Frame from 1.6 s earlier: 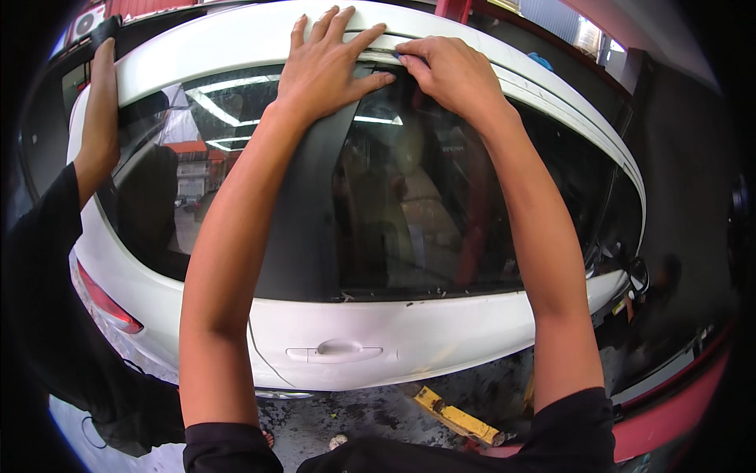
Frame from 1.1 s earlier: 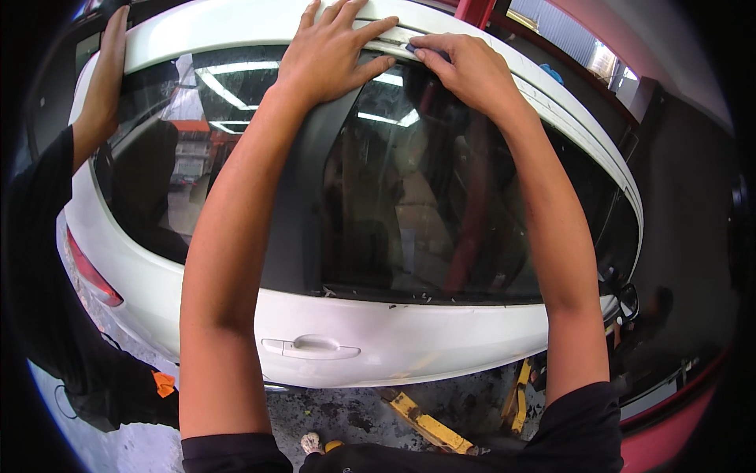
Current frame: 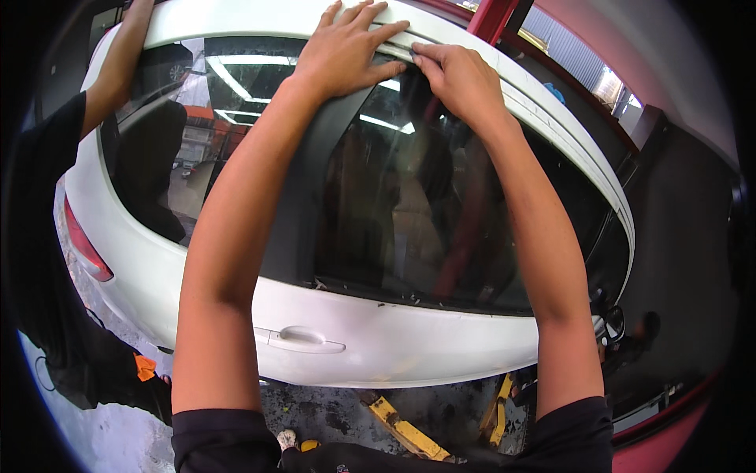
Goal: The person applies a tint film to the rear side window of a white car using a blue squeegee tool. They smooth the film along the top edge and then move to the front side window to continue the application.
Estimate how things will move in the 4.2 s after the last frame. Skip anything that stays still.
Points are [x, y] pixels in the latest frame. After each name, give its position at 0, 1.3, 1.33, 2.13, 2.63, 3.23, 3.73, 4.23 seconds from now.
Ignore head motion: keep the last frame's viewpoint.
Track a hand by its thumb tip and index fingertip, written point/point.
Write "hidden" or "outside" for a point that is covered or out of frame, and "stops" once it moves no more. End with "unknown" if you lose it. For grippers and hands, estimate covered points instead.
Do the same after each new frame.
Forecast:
blue hand scraper tool: [418, 56] hidden hidden [416, 34] [415, 47] stops
left hand: [403, 61]/[412, 17] [403, 62]/[401, 11] [403, 62]/[400, 11] [401, 61]/[397, 11] [398, 64]/[392, 12] [402, 62]/[393, 11] [398, 62]/outside [390, 67]/outside
right hand: [422, 58]/[418, 50] [408, 49]/[405, 32] [407, 45]/[403, 32] [414, 38]/[414, 31] [413, 53]/[412, 43] [410, 48]/[409, 38] [406, 48]/[404, 37] [408, 49]/[403, 36]

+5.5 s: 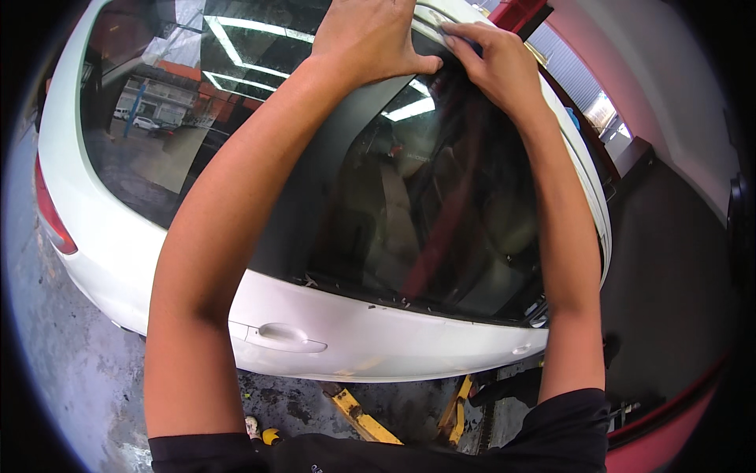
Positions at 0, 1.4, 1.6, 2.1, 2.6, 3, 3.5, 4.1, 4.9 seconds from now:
blue hand scraper tool: [456, 39] [505, 53] [478, 44] [452, 40] [454, 36] [449, 32] [445, 30] stops
left hand: [429, 53]/outside [439, 28]/outside [429, 22]/[429, 8] [418, 40]/outside [422, 56]/outside [418, 54]/outside [412, 50]/outside [414, 51]/outside [419, 55]/outside
right hand: [449, 38]/[445, 26] [496, 56]/[495, 34] [485, 54]/[483, 43] [451, 39]/[447, 31] [451, 38]/[442, 26] [444, 36]/[436, 23] [442, 34]/[430, 20] [438, 33]/[431, 17] [435, 35]/[425, 19]

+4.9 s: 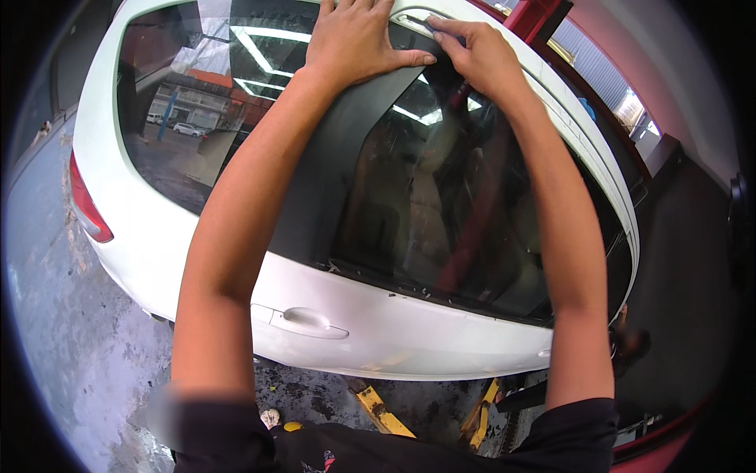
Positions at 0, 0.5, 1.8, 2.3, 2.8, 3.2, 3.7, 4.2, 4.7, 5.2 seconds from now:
blue hand scraper tool: [445, 34] [441, 28] [448, 39] [419, 21] [440, 30] [436, 27] [435, 25] [428, 25] [425, 23] [432, 21]
left hand: [426, 56]/outside [422, 54]/outside [407, 11]/[400, 4] [420, 51]/outside [432, 63]/outside [429, 58]/outside stops
right hand: [439, 37]/[430, 23] [435, 30]/[430, 15] [443, 39]/[443, 27] [425, 25]/[422, 18] [435, 27]/[431, 20] [431, 27]/[427, 17] [428, 24]/[423, 13] [426, 30]/[420, 19] [425, 27]/[419, 16] [425, 25]/[420, 10]

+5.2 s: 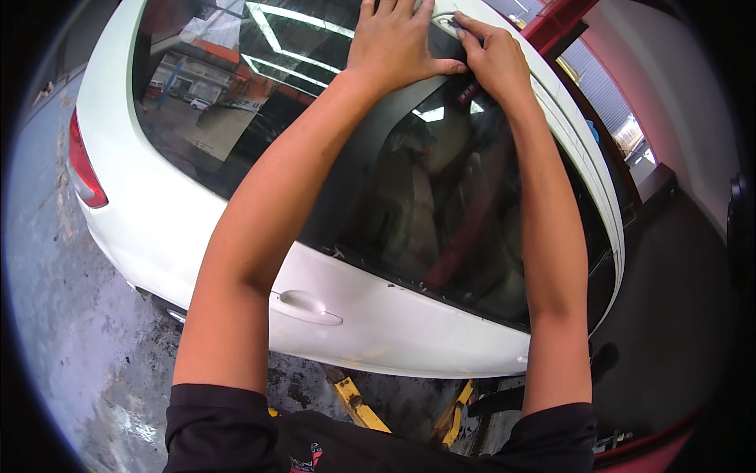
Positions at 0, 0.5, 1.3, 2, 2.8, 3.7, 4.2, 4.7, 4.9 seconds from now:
blue hand scraper tool: [468, 32] [470, 33] [483, 47] [475, 44] [472, 39] [469, 41] [471, 40] [472, 36] [467, 42]
left hand: [458, 67]/outside [459, 64]/outside [448, 32]/[437, 4] [461, 60]/outside [462, 66]/outside [463, 62]/outside [464, 61]/outside [467, 65]/outside [468, 67]/outside
right hand: [462, 35]/[458, 20] [463, 38]/[463, 22] [485, 50]/[479, 42] [468, 41]/[462, 30] [467, 41]/[458, 28] [462, 41]/[456, 28] [459, 36]/[455, 23] [462, 35]/[454, 21] [461, 42]/[455, 26]

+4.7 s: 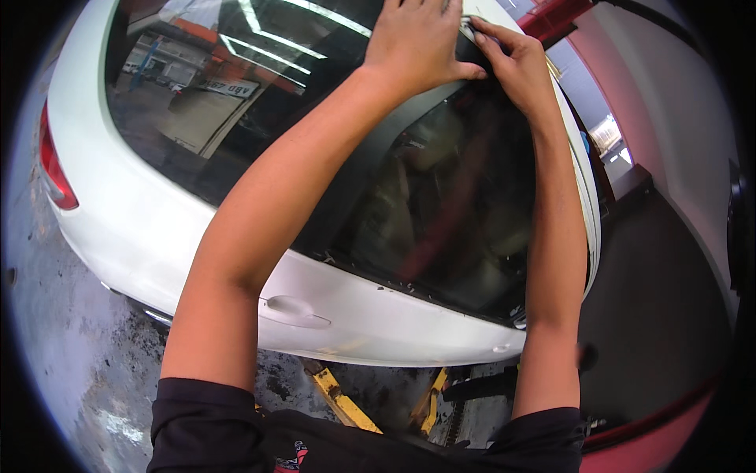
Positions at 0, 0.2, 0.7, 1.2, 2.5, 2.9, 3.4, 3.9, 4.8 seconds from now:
blue hand scraper tool: [487, 38] [481, 43] [480, 38] [447, 271] [447, 404] [446, 405] [448, 430] [434, 437] [386, 454]
left hand: [480, 68]/outside [481, 70]/outside [477, 65]/[465, 3] [500, 115]/[506, 57] [579, 243]/[589, 236] [585, 245]/[586, 243] [583, 240]/[585, 240] [562, 278]/[562, 278] [220, 407]/[211, 392]
right hand: [477, 35]/[469, 19] [476, 43]/[470, 25] [475, 37]/[472, 20] [443, 273]/[447, 254] [446, 403]/[448, 396] [446, 404]/[447, 398] [447, 427]/[450, 423] [432, 435]/[434, 430] [383, 455]/[386, 447]

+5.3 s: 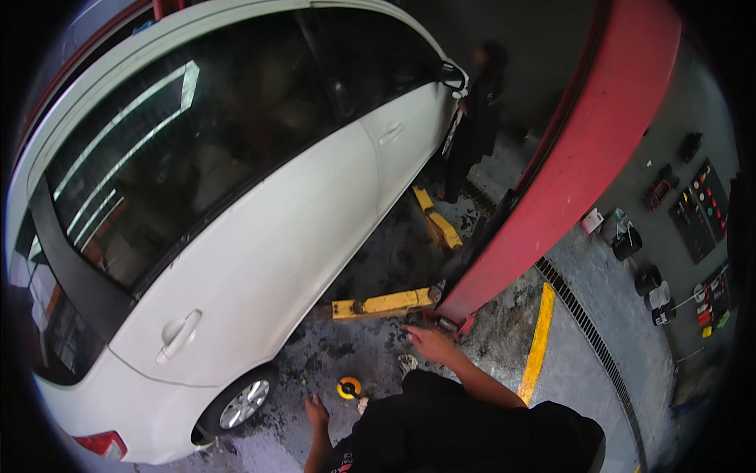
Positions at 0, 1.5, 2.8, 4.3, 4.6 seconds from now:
blue hand scraper tool: [412, 335] [433, 160] [327, 17] outside outside
left hand: [316, 393]/[309, 394] [193, 29]/[180, 15] [206, 23]/[194, 11] [306, 19]/[308, 11] [293, 11]/[295, 5]
right hand: [410, 336]/[405, 326] [434, 155]/[429, 161] [327, 16]/[327, 18] outside outside

